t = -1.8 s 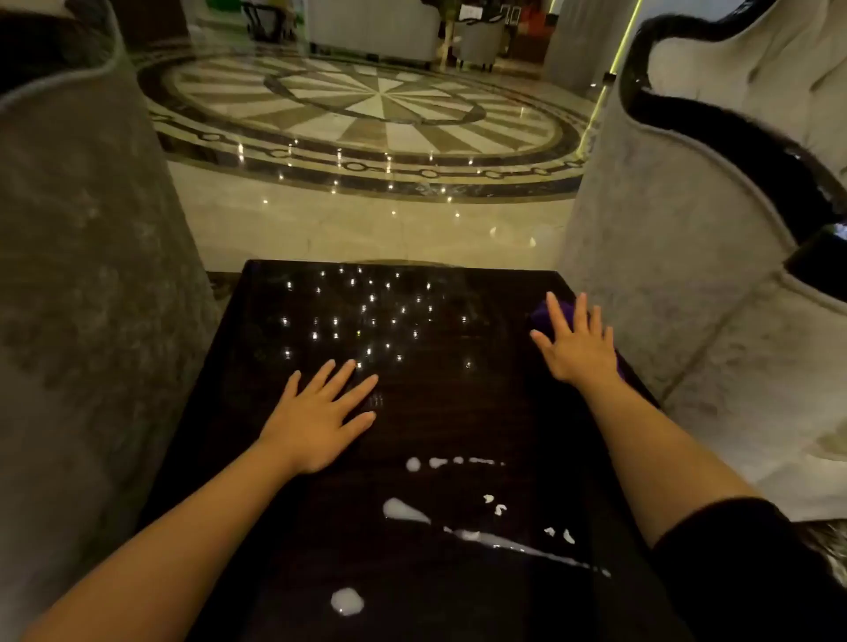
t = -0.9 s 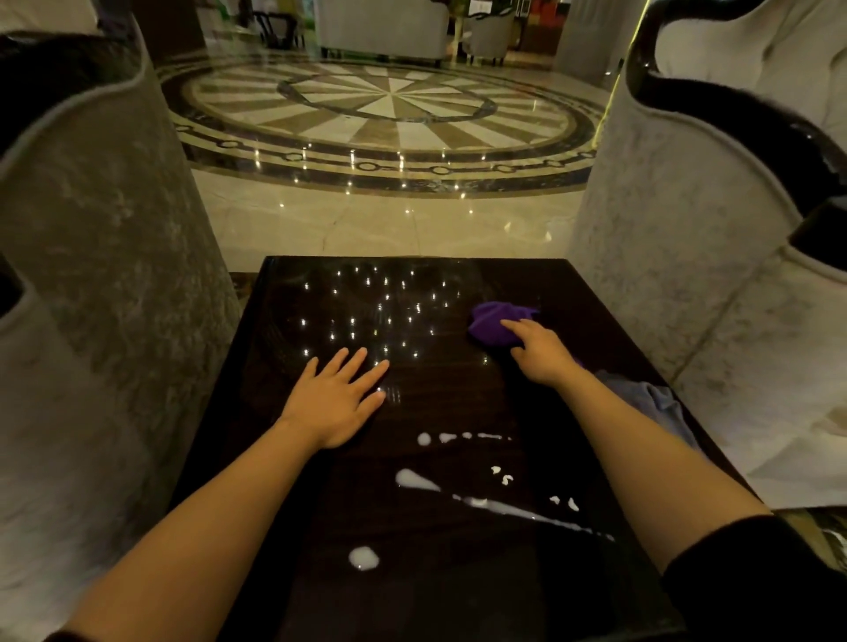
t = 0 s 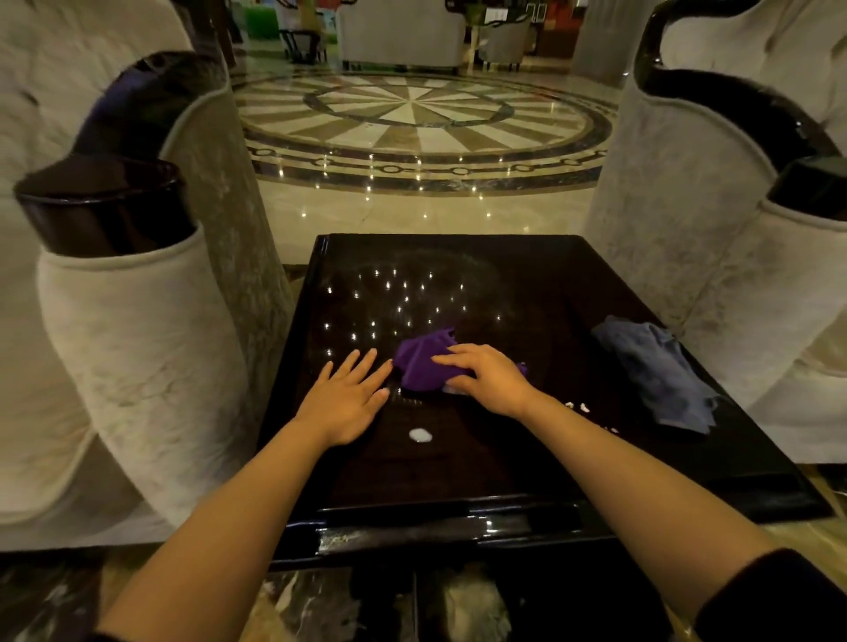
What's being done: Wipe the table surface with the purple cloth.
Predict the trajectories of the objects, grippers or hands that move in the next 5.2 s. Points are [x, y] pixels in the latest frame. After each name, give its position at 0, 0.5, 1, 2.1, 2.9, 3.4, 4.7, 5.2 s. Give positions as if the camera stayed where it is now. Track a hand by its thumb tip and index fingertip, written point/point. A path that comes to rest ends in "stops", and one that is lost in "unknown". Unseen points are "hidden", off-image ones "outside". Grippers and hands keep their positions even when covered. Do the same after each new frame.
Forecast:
purple cloth: [434, 361] [437, 439] [510, 521] [536, 342] [506, 438] [515, 529] [526, 517] [518, 497]
right hand: [445, 380]/[431, 353] [461, 453]/[437, 434] [546, 524]/[513, 516] [539, 352]/[537, 323] [506, 453]/[492, 411] [531, 554]/[502, 498] [554, 638]/[530, 527] [528, 528]/[521, 441]

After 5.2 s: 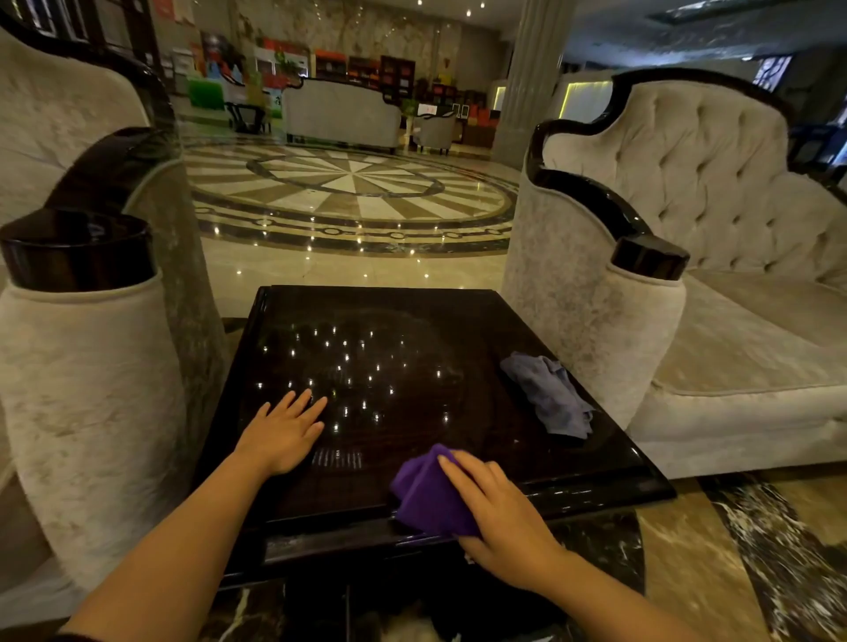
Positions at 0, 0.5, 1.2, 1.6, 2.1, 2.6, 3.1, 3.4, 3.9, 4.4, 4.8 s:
purple cloth: [435, 494] [450, 366] [503, 306] [497, 318] [452, 340] [449, 384] [466, 433] [459, 480] [451, 514] [467, 494] [482, 477]
left hand: [320, 420]/[321, 392] [365, 386]/[363, 359] [364, 361]/[359, 339] [368, 361]/[362, 341] [363, 363]/[358, 342] [367, 381]/[363, 359] [373, 414]/[371, 388] [374, 433]/[372, 404] [373, 440]/[370, 411] stops
right hand: [446, 522]/[437, 446] [447, 387]/[443, 350] [500, 318]/[501, 299] [492, 326]/[500, 315] [464, 347]/[451, 335] [463, 397]/[445, 377] [475, 451]/[460, 423] [471, 502]/[454, 461] [465, 544]/[448, 506] [476, 518]/[463, 485] [490, 494]/[479, 466]

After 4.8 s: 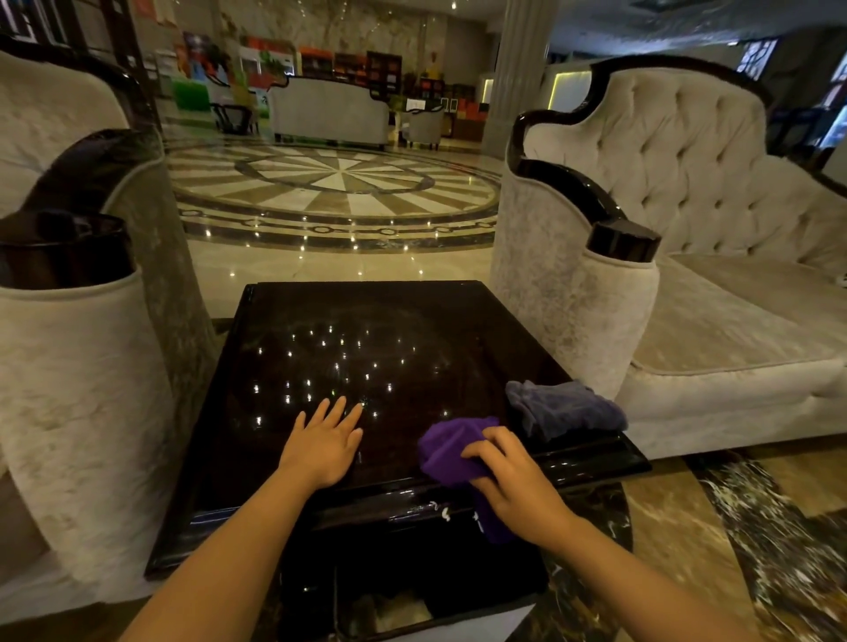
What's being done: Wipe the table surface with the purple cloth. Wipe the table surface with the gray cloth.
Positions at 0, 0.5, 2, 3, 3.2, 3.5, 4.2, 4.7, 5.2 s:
purple cloth: [461, 457] [448, 495] [489, 319] [500, 326] stops
gray cloth: [565, 408] [565, 408] [565, 408] [545, 422] [543, 416] [507, 367] [432, 345] [404, 364] [377, 420]
left hand: [358, 427]/[356, 399] [359, 427]/[356, 399] [361, 360]/[358, 339] [372, 386]/[371, 358] [370, 391]/[368, 362] [351, 381]/[349, 355] [288, 392]/[285, 367] [291, 400]/[286, 374] [295, 420]/[291, 391]
right hand: [467, 472]/[457, 445] [479, 510]/[457, 497] [487, 320]/[490, 309] [553, 440]/[530, 392] [544, 417]/[526, 389] [514, 363]/[502, 336] [406, 340]/[416, 320] [378, 359]/[374, 342] [345, 432]/[330, 409]

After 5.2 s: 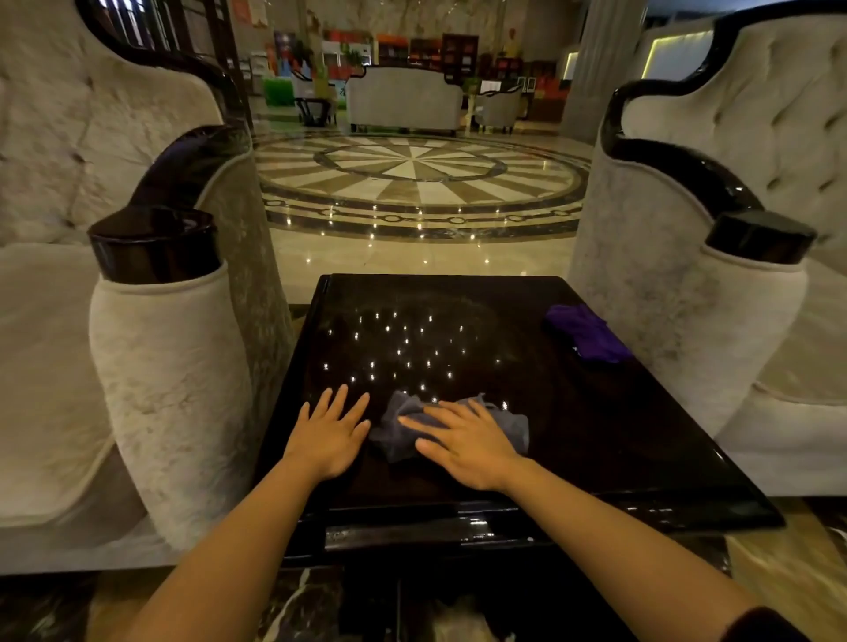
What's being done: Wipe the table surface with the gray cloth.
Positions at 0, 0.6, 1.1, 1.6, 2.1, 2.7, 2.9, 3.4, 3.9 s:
gray cloth: [447, 426] [491, 460] [556, 335] [545, 372] [554, 473] [588, 428] [650, 369] [638, 400] [672, 414]
left hand: [364, 420]/[361, 388] [370, 434]/[366, 399] [389, 417]/[386, 387] [387, 419]/[385, 388] [386, 421]/[385, 388] [386, 420]/[385, 387] [385, 420]/[384, 386] [386, 420]/[385, 387] [392, 418]/[389, 388]
right hand: [415, 439]/[400, 413] [486, 465]/[470, 439] [532, 333]/[533, 313] [516, 370]/[507, 354] [517, 488]/[499, 458] [599, 434]/[589, 416] [652, 358]/[647, 349] [594, 393]/[619, 372] [570, 374]/[597, 351]

